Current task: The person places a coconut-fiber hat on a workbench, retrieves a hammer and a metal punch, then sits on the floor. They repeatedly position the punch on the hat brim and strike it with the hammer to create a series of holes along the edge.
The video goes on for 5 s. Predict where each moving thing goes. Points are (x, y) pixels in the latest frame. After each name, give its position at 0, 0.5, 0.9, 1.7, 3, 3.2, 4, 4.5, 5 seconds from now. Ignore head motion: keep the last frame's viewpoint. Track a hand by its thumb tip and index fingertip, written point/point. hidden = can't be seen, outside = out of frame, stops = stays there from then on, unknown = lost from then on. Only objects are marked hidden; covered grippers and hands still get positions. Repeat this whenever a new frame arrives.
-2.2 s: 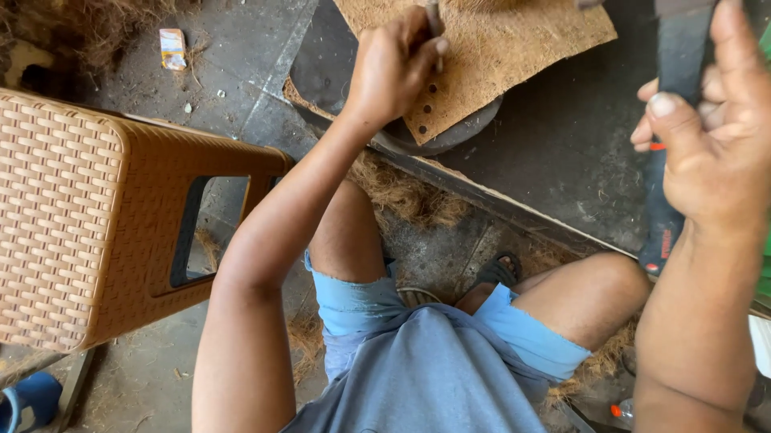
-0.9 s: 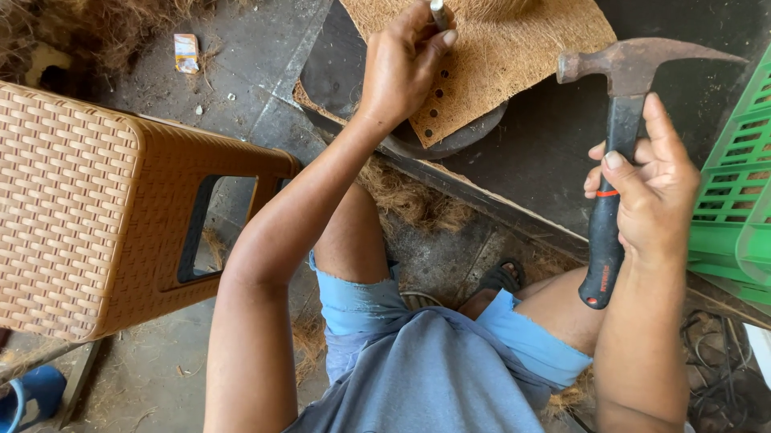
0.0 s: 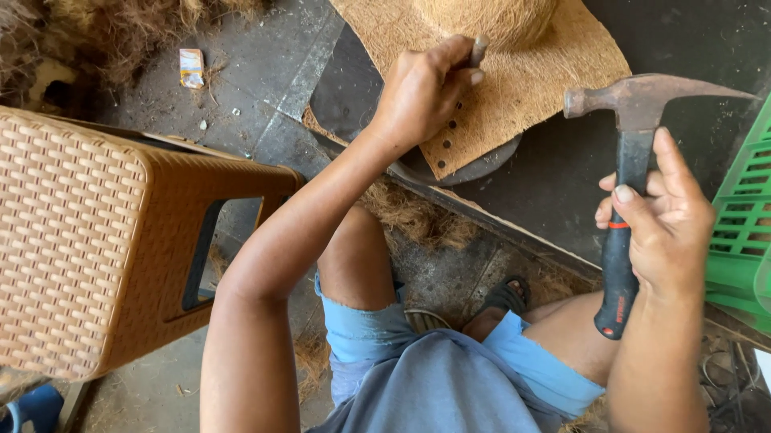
claw hammer with black handle: (629, 190) (643, 156) (634, 134) (631, 141) (581, 80) (570, 67) (574, 52) (578, 41) (668, 117)
left hand: (481, 69)/(469, 74) (485, 70)/(482, 59) (485, 67)/(483, 55) (484, 71)/(483, 53) (484, 77)/(482, 52) (484, 73)/(477, 65) (488, 74)/(474, 71) (486, 74)/(476, 67) (476, 63)/(467, 67)
right hand: (619, 191)/(666, 131) (633, 168)/(682, 100) (621, 152)/(669, 83) (616, 161)/(655, 103) unknown

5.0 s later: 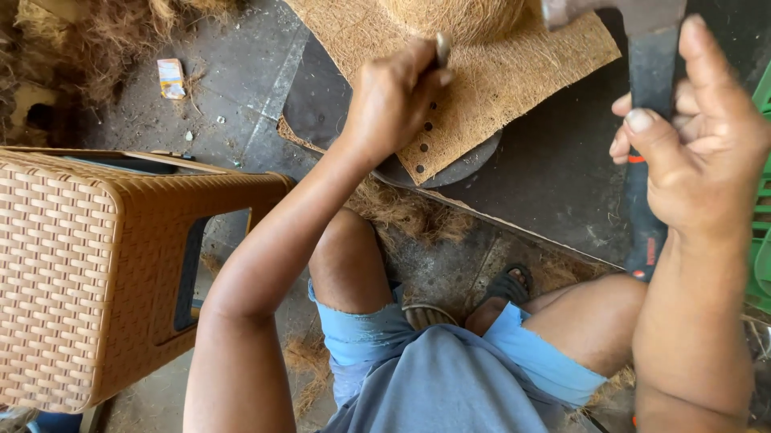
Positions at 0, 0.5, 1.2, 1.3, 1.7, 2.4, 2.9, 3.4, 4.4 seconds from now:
claw hammer with black handle: (651, 108) (636, 180) (593, 194) stops
metal hole punch: (442, 52) (415, 31) (432, 26) (433, 25) (441, 19) (448, 20) (452, 27) stops
left hand: (443, 63)/(434, 68) (429, 39)/(425, 39) (447, 45)/(440, 43) (447, 46)/(441, 43) (445, 41)/(437, 46) (450, 41)/(441, 34) (453, 41)/(446, 34) (449, 50)/(438, 40) (451, 48)/(441, 42)
right hand: (633, 106)/(696, 24) (641, 164)/(671, 121) (592, 181)/(621, 145) (591, 182)/(619, 144) stops

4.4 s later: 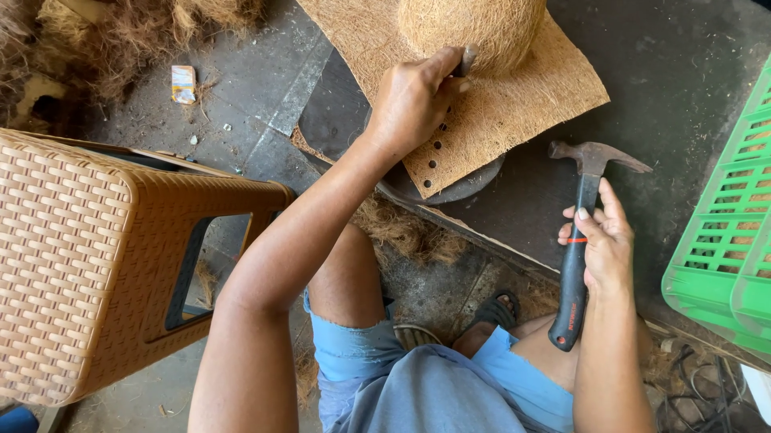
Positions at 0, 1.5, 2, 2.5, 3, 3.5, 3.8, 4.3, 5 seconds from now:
claw hammer with black handle: (581, 226) (587, 105) (593, 55) (661, 80) (724, 103) (643, 87) (656, 112) (683, 197) (620, 219)
metal hole punch: (465, 63) (465, 68) (464, 67) (468, 63) (471, 66) (470, 72) (471, 70) (451, 58) (433, 70)
right hand: (580, 211)/(603, 178) (593, 128)/(611, 76) (617, 88)/(635, 16) (619, 85)/(640, 14) (677, 77)/(721, 19) (631, 101)/(661, 26) (639, 122)/(680, 51) (679, 185)/(726, 134) (605, 200)/(642, 177)

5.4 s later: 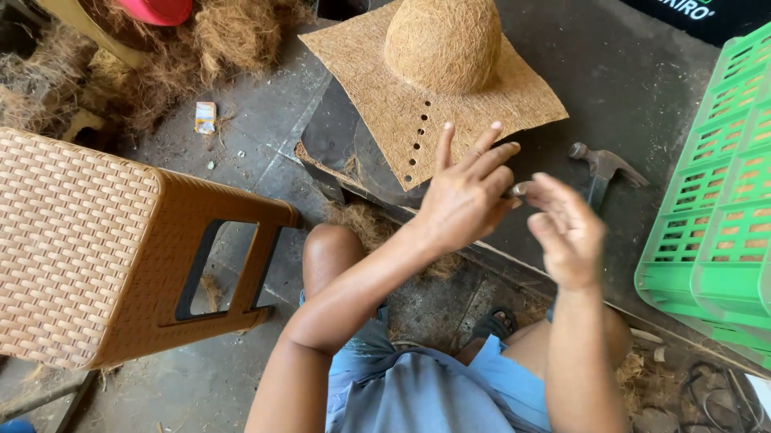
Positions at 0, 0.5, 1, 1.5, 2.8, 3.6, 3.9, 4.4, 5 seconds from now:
metal hole punch: (516, 191) (557, 186) (541, 177) (532, 177) (470, 241) (496, 182) (486, 180) (504, 176) (443, 179)
coconut-fiber hat: (438, 72) (438, 72) (436, 73) (430, 86) (416, 103) (414, 101) (425, 94) (426, 99) (441, 109)
left hand: (516, 200)/(506, 183) (491, 185)/(500, 154) (485, 145)/(486, 137) (377, 151)/(355, 125) (361, 169)/(319, 140) (371, 155)/(324, 122) (357, 124)/(307, 90) (414, 173)/(410, 143) (424, 155)/(419, 122)
right hand: (531, 208)/(543, 173) (568, 173)/(564, 164) (540, 139)/(550, 119) (523, 157)/(526, 138) (460, 245)/(458, 233) (479, 165)/(490, 167) (464, 162)/(481, 162) (513, 171)/(520, 156) (435, 174)/(447, 165)

